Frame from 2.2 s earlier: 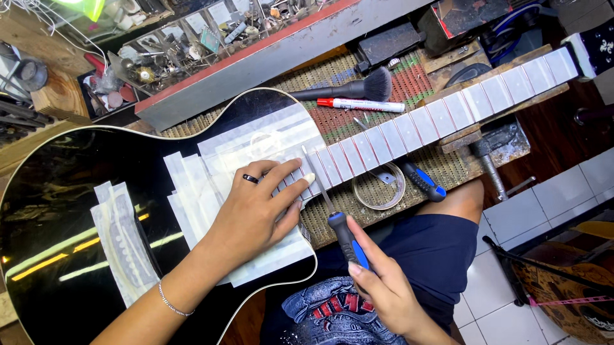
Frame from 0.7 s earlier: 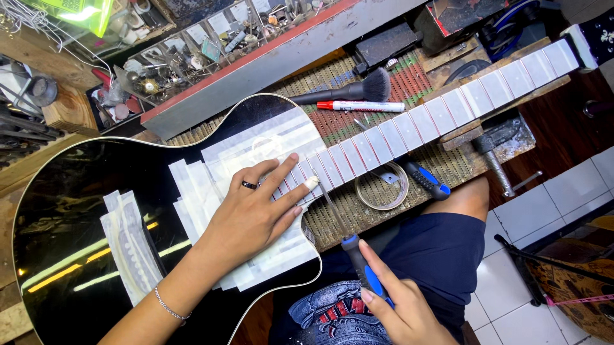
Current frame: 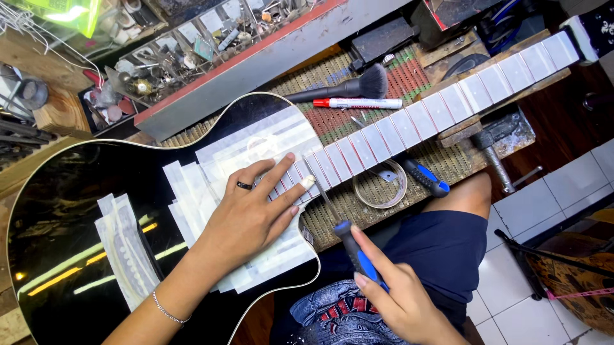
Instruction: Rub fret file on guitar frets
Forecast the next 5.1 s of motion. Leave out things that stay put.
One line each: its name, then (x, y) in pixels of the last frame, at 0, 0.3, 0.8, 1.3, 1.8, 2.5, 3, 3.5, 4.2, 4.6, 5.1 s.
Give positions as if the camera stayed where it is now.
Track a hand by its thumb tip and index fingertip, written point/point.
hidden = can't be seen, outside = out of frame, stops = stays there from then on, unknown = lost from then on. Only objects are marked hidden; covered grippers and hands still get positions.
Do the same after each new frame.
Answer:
fret file with blue and black handle: (342, 228) (342, 232) (334, 216) (344, 238) (339, 230) (342, 237) (335, 223) (346, 215) (337, 215) (344, 233) (351, 245)
right hand: (358, 278)/(354, 227) (356, 280)/(354, 230) (348, 265)/(345, 213) (357, 289)/(356, 242) (350, 280)/(349, 232) (353, 290)/(354, 241) (347, 272)/(347, 222) (364, 267)/(362, 214) (358, 262)/(352, 213) (358, 282)/(354, 232) (369, 294)/(364, 246)

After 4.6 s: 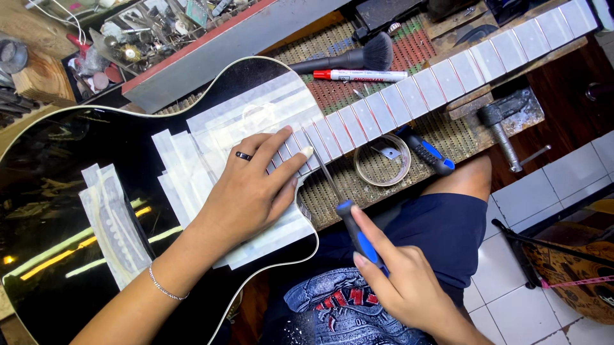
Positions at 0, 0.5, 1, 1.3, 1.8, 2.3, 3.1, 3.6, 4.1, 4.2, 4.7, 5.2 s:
fret file with blue and black handle: (344, 208) (352, 222) (356, 222) (339, 196) (346, 212) (356, 205) (360, 212) (352, 213) (353, 201) (353, 208) (344, 213) (341, 210)
right hand: (359, 259)/(356, 207) (370, 271)/(366, 223) (380, 268)/(373, 221) (357, 242)/(353, 197) (358, 263)/(359, 213) (388, 248)/(366, 204) (388, 257)/(372, 209) (370, 260)/(365, 208) (368, 251)/(360, 199) (367, 261)/(361, 210) (353, 265)/(352, 213) (352, 261)/(352, 208)

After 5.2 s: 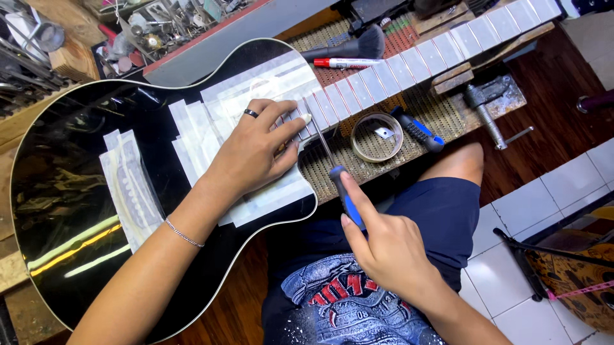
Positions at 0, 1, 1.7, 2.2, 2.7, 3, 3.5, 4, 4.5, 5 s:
fret file with blue and black handle: (337, 172) (341, 178) (344, 176) (343, 160) (332, 147) (341, 173) (334, 171) (341, 183) (339, 179) (338, 177)
right hand: (347, 220)/(347, 172) (353, 227)/(353, 177) (360, 219)/(357, 177) (363, 201)/(356, 160) (347, 189)/(343, 147) (355, 220)/(353, 174) (342, 220)/(345, 171) (351, 232)/(352, 185) (349, 227)/(351, 179) (348, 225)/(350, 177)

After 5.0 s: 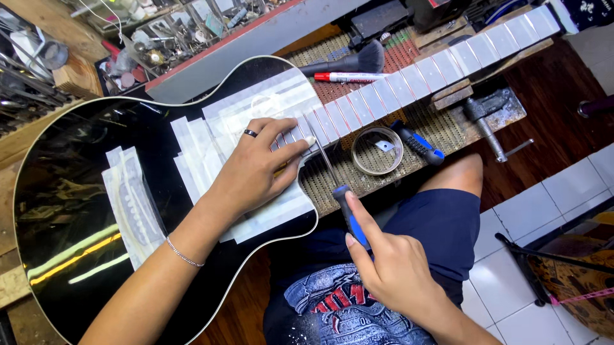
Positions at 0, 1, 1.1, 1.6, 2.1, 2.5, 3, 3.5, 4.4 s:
fret file with blue and black handle: (341, 193) (349, 176) (351, 187) (345, 192) (378, 208) (358, 218) (374, 222) (371, 191) (409, 146)
left hand: (298, 159)/(307, 146) (293, 160)/(308, 154) (294, 158)/(309, 152) (301, 160)/(311, 149) (298, 158)/(306, 144) (297, 158)/(302, 137) (293, 162)/(290, 130) (297, 160)/(287, 117) (290, 168)/(282, 134)
right hand: (351, 241)/(353, 193) (364, 228)/(358, 183) (369, 237)/(360, 194) (358, 235)/(357, 189) (386, 258)/(392, 216) (365, 252)/(369, 224) (375, 259)/(392, 228) (379, 238)/(385, 201) (422, 183)/(420, 158)

